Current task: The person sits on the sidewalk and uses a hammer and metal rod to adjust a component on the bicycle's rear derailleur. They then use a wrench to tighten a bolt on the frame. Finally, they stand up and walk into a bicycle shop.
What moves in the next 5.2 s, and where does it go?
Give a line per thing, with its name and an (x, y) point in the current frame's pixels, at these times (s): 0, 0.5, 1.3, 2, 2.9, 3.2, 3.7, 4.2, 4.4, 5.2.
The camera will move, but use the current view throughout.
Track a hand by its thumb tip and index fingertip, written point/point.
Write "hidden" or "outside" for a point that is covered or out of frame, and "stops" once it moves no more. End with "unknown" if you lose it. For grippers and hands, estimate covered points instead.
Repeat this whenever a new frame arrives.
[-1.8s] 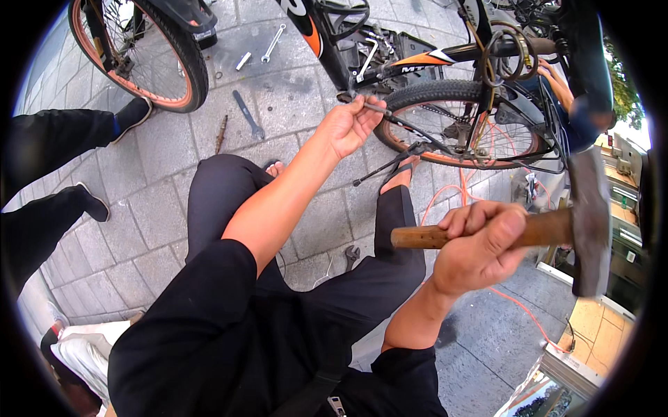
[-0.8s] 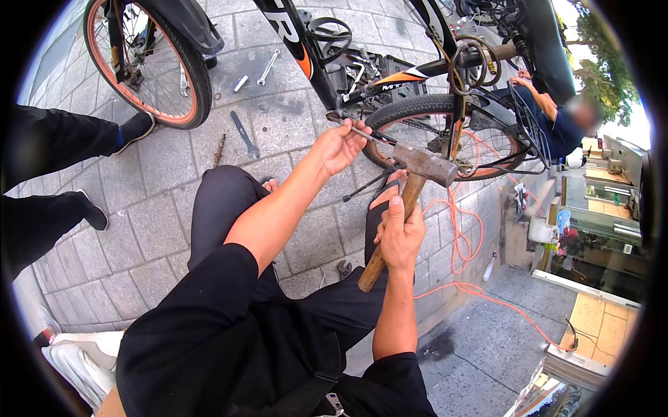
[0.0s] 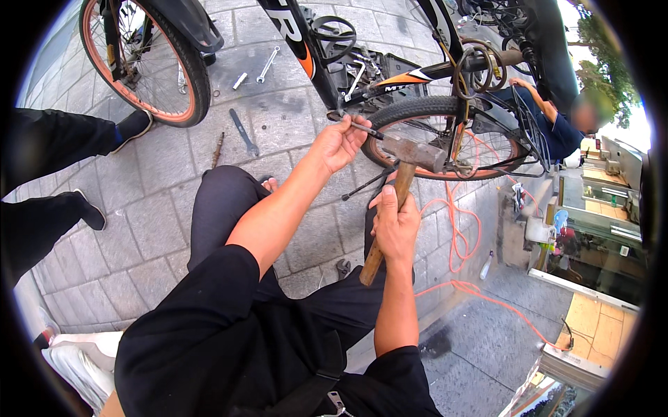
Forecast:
wooden-handled hammer: (403, 183) (501, 203) (333, 211) (334, 251) hidden hidden (330, 240) stops
thin metal rod: (359, 126) (358, 123) (316, 180) hidden hidden hidden (302, 187) stops
large black wrench with orange-trimmed handle: hidden hidden hidden hidden (231, 231) (231, 231) (225, 231) (203, 153) (328, 156) (386, 155)
left hand: (346, 115)/(357, 120) (345, 113)/(355, 117) (325, 178)/(325, 189) (352, 199)/(344, 190) (156, 175)/(163, 176) (215, 218)/(212, 224) (220, 216)/(210, 221) (153, 114)/(155, 93) (222, 56)/(250, 62) (330, 133)/(344, 139)
right hand: (389, 189)/(386, 193) (450, 182)/(431, 195) (328, 215)/(326, 222) (336, 221)/(341, 215) (382, 244)/(388, 230) (378, 240)/(382, 230) (374, 244)/(377, 237) (357, 212)/(362, 196) (395, 198)/(376, 167) (440, 158)/(419, 163)

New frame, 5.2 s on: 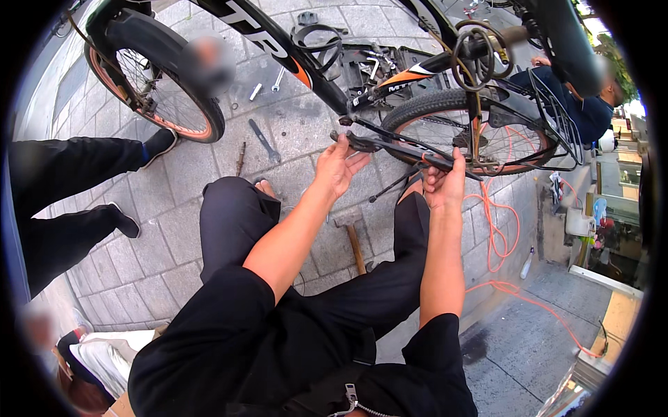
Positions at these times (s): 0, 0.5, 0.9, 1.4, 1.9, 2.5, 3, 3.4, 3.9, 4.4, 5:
large black wrench with orange-trimmed handle: (402, 152) (400, 139) (406, 138) (406, 130) (407, 125) (337, 81) (296, 104) (301, 107) (292, 106) (287, 118) (303, 147)
left hand: (342, 134)/(358, 139) (356, 130)/(370, 133) (357, 128)/(373, 132) (352, 126)/(370, 130) (354, 125)/(371, 129) (323, 146)/(329, 148) (249, 91)/(248, 86) (264, 82)/(263, 83) (241, 82)/(251, 85) (235, 110)/(250, 110) (270, 138)/(265, 142)
right hand: (460, 150)/(437, 157) (454, 131)/(434, 138) (455, 124)/(434, 133) (453, 113)/(434, 126) (450, 106)/(431, 119) (313, 76)/(346, 80) (260, 95)/(274, 85) (273, 105)/(280, 93) (280, 161)/(289, 156) (256, 117)/(253, 122) (278, 152)/(283, 154)

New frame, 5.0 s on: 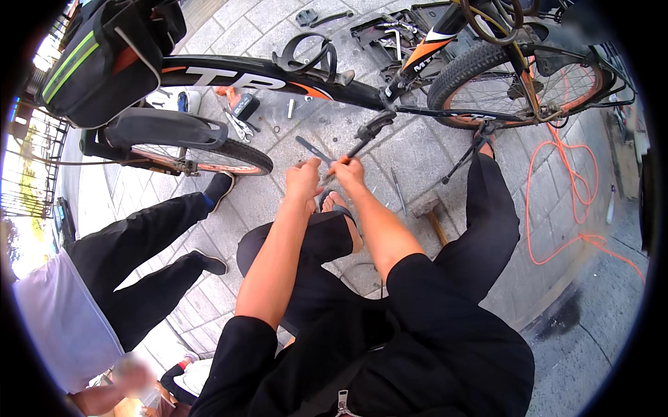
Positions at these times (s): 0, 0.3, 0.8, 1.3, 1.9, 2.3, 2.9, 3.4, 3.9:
large black wrench with orange-trimmed handle: (353, 152) (405, 147) (418, 146) (417, 183) (411, 205) (409, 200) (421, 189) (450, 152) (455, 121)
left hand: (315, 158)/(313, 161) (373, 142)/(363, 132) (384, 155)/(372, 147) (396, 155)/(380, 152) (392, 116)/(375, 126) (392, 115)/(379, 126) (395, 128)/(375, 130) (388, 127)/(390, 127) (399, 122)/(405, 123)
right hand: (332, 162)/(338, 162) (404, 161)/(409, 157) (433, 159)/(436, 154) (417, 195)/(423, 205) (409, 218)/(413, 226) (406, 215)/(410, 221) (422, 205)/(427, 212) (461, 167)/(471, 162) (477, 131)/(485, 122)

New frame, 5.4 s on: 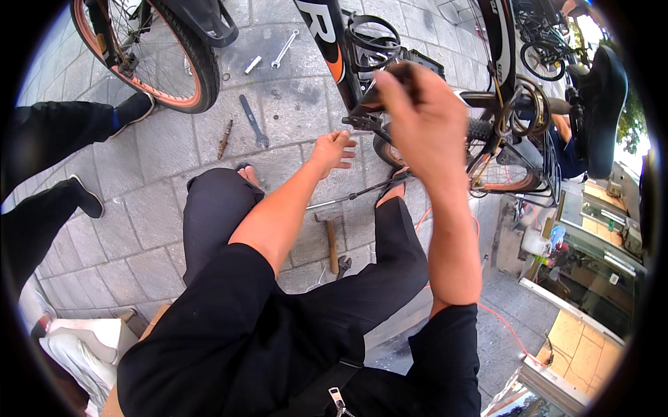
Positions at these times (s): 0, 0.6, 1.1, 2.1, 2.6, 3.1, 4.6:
large black wrench with orange-trimmed handle: (371, 104) (290, 134) (324, 168) (307, 217) (313, 210) (320, 204) (400, 151)
left hand: (348, 135)/(351, 139) (276, 110)/(283, 105) (329, 151)/(318, 141) (349, 122)/(327, 120) (356, 119)/(342, 125) (347, 139)/(333, 142) (342, 134)/(343, 131)
right hand: (382, 79)/(393, 77) (235, 154)/(241, 145) (315, 194)/(318, 188) (281, 239)/(287, 234) (283, 229)/(288, 227) (317, 199)/(318, 198) (435, 160)/(421, 160)

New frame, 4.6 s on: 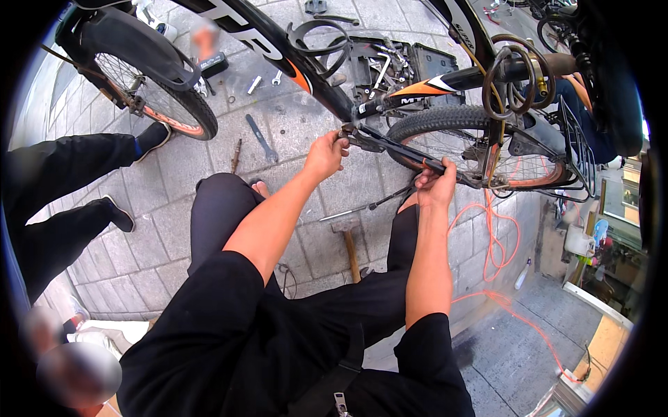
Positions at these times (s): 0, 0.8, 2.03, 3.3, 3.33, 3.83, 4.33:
large black wrench with orange-trimmed handle: (407, 153) (408, 135) (300, 150) (341, 221) (341, 222) (335, 217) (371, 191)
left hand: (344, 141)/(347, 139) (344, 138)/(346, 129) (265, 148)/(262, 151) (355, 126)/(339, 131) (354, 127)/(339, 132) (350, 125)/(338, 133) (325, 143)/(321, 140)
right hand: (448, 158)/(431, 160) (441, 122)/(424, 134) (294, 146)/(290, 156) (347, 237)/(346, 231) (347, 238)/(346, 233) (338, 231)/(338, 227) (374, 204)/(380, 203)

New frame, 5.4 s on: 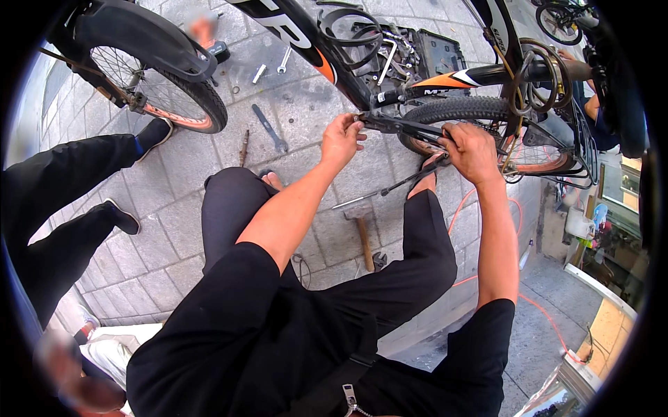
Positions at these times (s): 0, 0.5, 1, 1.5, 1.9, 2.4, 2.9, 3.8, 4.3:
large black wrench with orange-trimmed handle: (423, 128) (433, 133) (430, 118) (311, 58) (299, 131) (300, 189) (355, 215) stops
left hand: (360, 123)/(358, 116) (367, 127)/(363, 119) (365, 123)/(359, 115) (366, 151)/(364, 139) (300, 254)/(307, 237) (356, 176)/(341, 169) (370, 120)/(349, 130) (362, 110)/(353, 119) (369, 115)/(353, 130)
right hand: (445, 140)/(449, 129) (469, 156)/(485, 149) (490, 125)/(501, 129) (303, 67)/(327, 73) (248, 151)/(249, 145) (292, 188)/(293, 177) (352, 212)/(353, 212) (349, 210)/(351, 208) (356, 206)/(357, 204)

